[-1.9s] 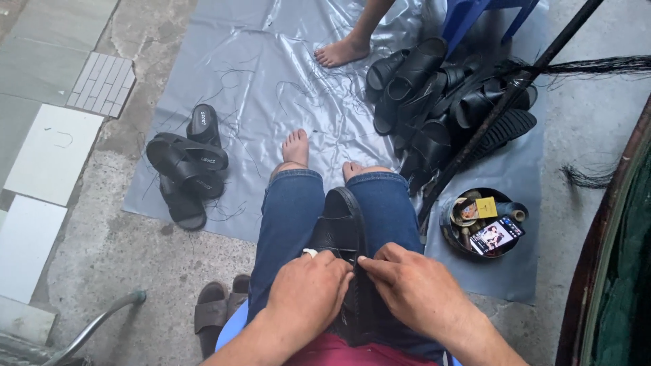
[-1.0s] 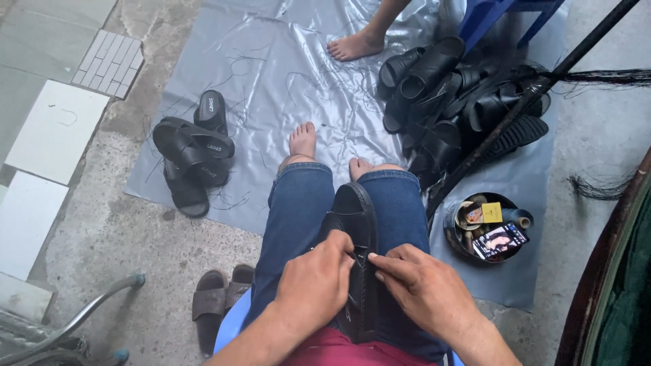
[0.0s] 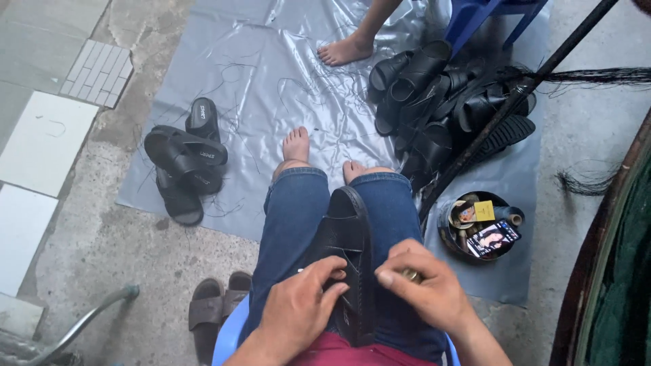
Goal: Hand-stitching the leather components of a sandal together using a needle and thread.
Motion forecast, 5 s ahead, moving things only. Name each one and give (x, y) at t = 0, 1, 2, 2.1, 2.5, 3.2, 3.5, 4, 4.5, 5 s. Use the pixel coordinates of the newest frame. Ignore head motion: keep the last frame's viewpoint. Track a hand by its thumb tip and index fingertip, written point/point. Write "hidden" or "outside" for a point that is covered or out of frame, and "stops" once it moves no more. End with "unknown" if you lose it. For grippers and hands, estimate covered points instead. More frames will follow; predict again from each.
stitching awl: (407, 274) hidden (392, 257) (394, 256) (411, 269) (406, 269) (406, 268) (390, 276) (372, 261) (372, 257)
thin black thread: (358, 272) hidden (359, 249) (360, 249) (372, 264) (363, 260) (367, 261) (361, 258) (356, 255) (350, 253)
left hand: (345, 287)/(343, 264) (333, 282)/(333, 283) (336, 304)/(329, 310) (335, 305)/(332, 308) (335, 312)/(336, 316) (365, 292)/(344, 253) (342, 264)/(358, 256) (338, 285)/(346, 279) (262, 253)/(265, 229) (357, 269)/(356, 265)
right hand: (380, 275)/(379, 276) (522, 241)/(518, 223) (374, 256)/(378, 251) (375, 255)/(379, 251) (388, 267)/(389, 262) (383, 269)/(375, 261) (382, 267)/(376, 261) (371, 283)/(369, 274) (392, 277)/(368, 259) (396, 273)/(368, 254)

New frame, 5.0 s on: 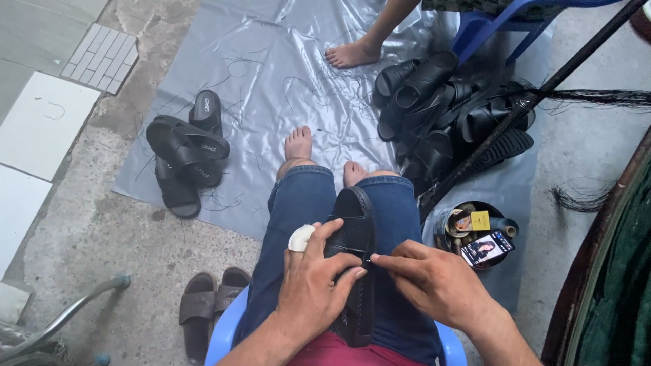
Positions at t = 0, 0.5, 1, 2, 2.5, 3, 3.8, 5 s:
stitching awl: (375, 259) (376, 257) (376, 257) (370, 255) (378, 255) (379, 255) (372, 253) (398, 261)
left hand: (361, 271)/(359, 267) (362, 271)/(361, 267) (364, 271)/(366, 267) (355, 272)/(359, 262) (317, 285)/(314, 293) (349, 274)/(359, 274) (352, 273)/(360, 262) (354, 255)/(353, 254)
right hand: (398, 276)/(371, 256) (397, 274)/(372, 255) (390, 273)/(375, 255) (376, 269)/(366, 257) (388, 269)/(377, 259) (386, 269)/(376, 257) (382, 270)/(371, 256) (416, 285)/(395, 251)

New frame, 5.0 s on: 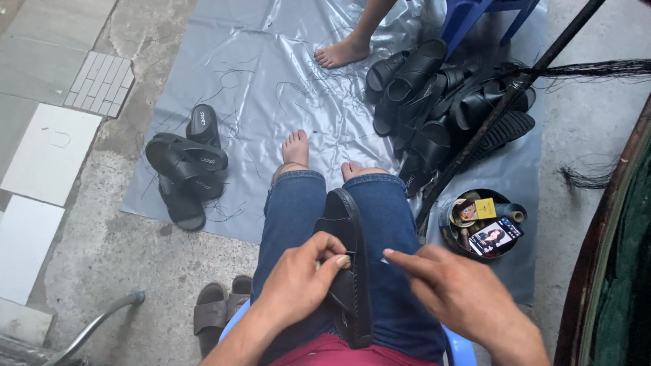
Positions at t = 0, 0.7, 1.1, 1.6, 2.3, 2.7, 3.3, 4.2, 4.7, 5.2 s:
black cross-strap sandal: (349, 266) (341, 260) (340, 257) (339, 255) (337, 258) (334, 267) (335, 269) (343, 269) (334, 270) (332, 270)
stitching awl: (390, 260) (392, 269) (375, 272) (379, 277) (404, 266) (417, 261) (391, 267) (396, 264) (378, 260) (360, 256)
thin black thread: (354, 254) (353, 267) (346, 261) (343, 257) (338, 252) (368, 259) (350, 257) (356, 257) (348, 257) (338, 257)
left hand: (343, 259)/(343, 257) (336, 276)/(336, 253) (334, 277)/(335, 254) (335, 277)/(340, 248) (312, 255)/(318, 254) (313, 286)/(305, 294) (315, 313)/(319, 320) (335, 268)/(346, 256) (163, 238)/(186, 240) (339, 279)/(332, 264)
right hand: (409, 284)/(387, 250) (368, 272)/(368, 274) (363, 270)/(355, 266) (362, 278)/(357, 275) (441, 226)/(440, 220) (400, 252)/(398, 223) (368, 263)/(368, 259) (373, 259)/(369, 256) (410, 249)/(392, 230) (385, 274)/(357, 256)

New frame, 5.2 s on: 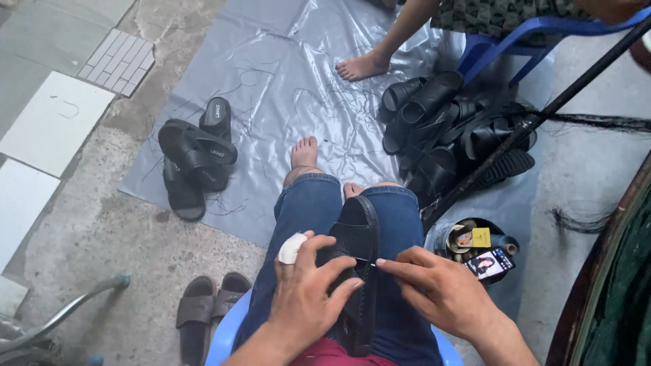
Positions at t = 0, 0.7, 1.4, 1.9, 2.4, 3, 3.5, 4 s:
thin black thread: (358, 261) (360, 260) (351, 258) (353, 257) (355, 278) (365, 263) (363, 262) (371, 262)
left hand: (357, 283)/(351, 268) (364, 276)/(365, 271) (365, 277)/(367, 271) (362, 277)/(365, 270) (339, 287)/(341, 290) (358, 268)/(350, 256) (355, 275)/(351, 261) (367, 262)/(363, 255)
right hand: (402, 283)/(376, 263) (405, 280)/(377, 259) (396, 279)/(376, 261) (384, 274)/(373, 258) (389, 278)/(375, 263) (389, 275)/(378, 263) (393, 270)/(382, 265) (416, 295)/(392, 261)

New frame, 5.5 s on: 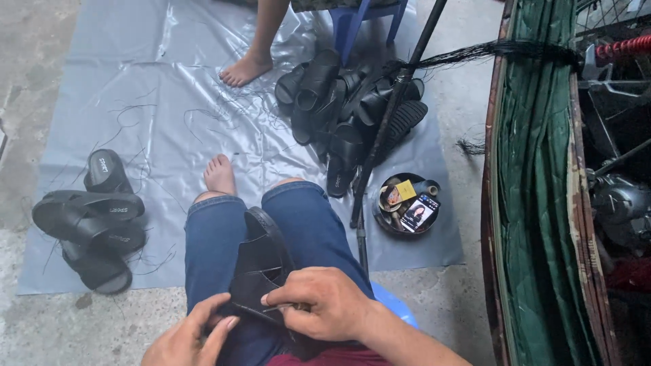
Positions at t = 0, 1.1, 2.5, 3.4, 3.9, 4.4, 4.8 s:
black cross-strap sandal: (264, 282) (272, 282) (271, 287) (274, 299) (266, 294) (231, 317) (231, 317)
stitching awl: (295, 305) (447, 229) (340, 249) (327, 272) (325, 268) (268, 341) (279, 310)
thin black thread: hidden hidden (297, 265) (289, 276) (286, 272) (276, 275) (267, 277)
left hand: (234, 319)/(226, 297) (227, 318)/(225, 306) (227, 351)/(233, 332) (283, 297)/(273, 280) (270, 291)/(281, 275) (247, 327)/(262, 301) outside
right hand: (286, 305)/(267, 303) (439, 231)/(429, 221) (316, 253)/(318, 255) (305, 276)/(304, 272) (301, 272)/(298, 268) (245, 356)/(240, 342) (335, 259)/(316, 241)

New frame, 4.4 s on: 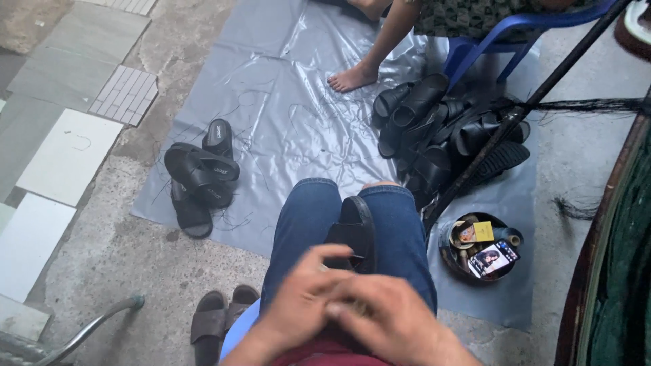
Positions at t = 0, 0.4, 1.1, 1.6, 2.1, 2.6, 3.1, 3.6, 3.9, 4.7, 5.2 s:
black cross-strap sandal: (353, 259) (353, 259) (358, 274) (358, 272) (359, 268) (354, 256) (334, 251) (332, 246) (341, 245) (408, 260) (386, 270)
stitching awl: (356, 305) (366, 284) (379, 256) (377, 253) (378, 253) (381, 253) (374, 253) stops
left hand: (336, 287)/(351, 272) (149, 267)/(143, 259) (366, 267)/(356, 259) (366, 270)/(363, 261) (364, 267)/(366, 261) (370, 267)/(371, 261) (366, 265)/(367, 259) (364, 266)/(364, 260) (364, 264)/(365, 257) (307, 281)/(314, 280) (364, 273)/(372, 268)
right hand: (336, 308)/(331, 297) (426, 259)/(408, 238) (403, 271)/(377, 252) (404, 269)/(376, 250) (405, 268)/(376, 249) (397, 263)/(381, 250) (389, 264)/(375, 248) (387, 257)/(368, 247) (379, 256)/(369, 246) (388, 261)/(381, 252) (382, 261)/(372, 252)

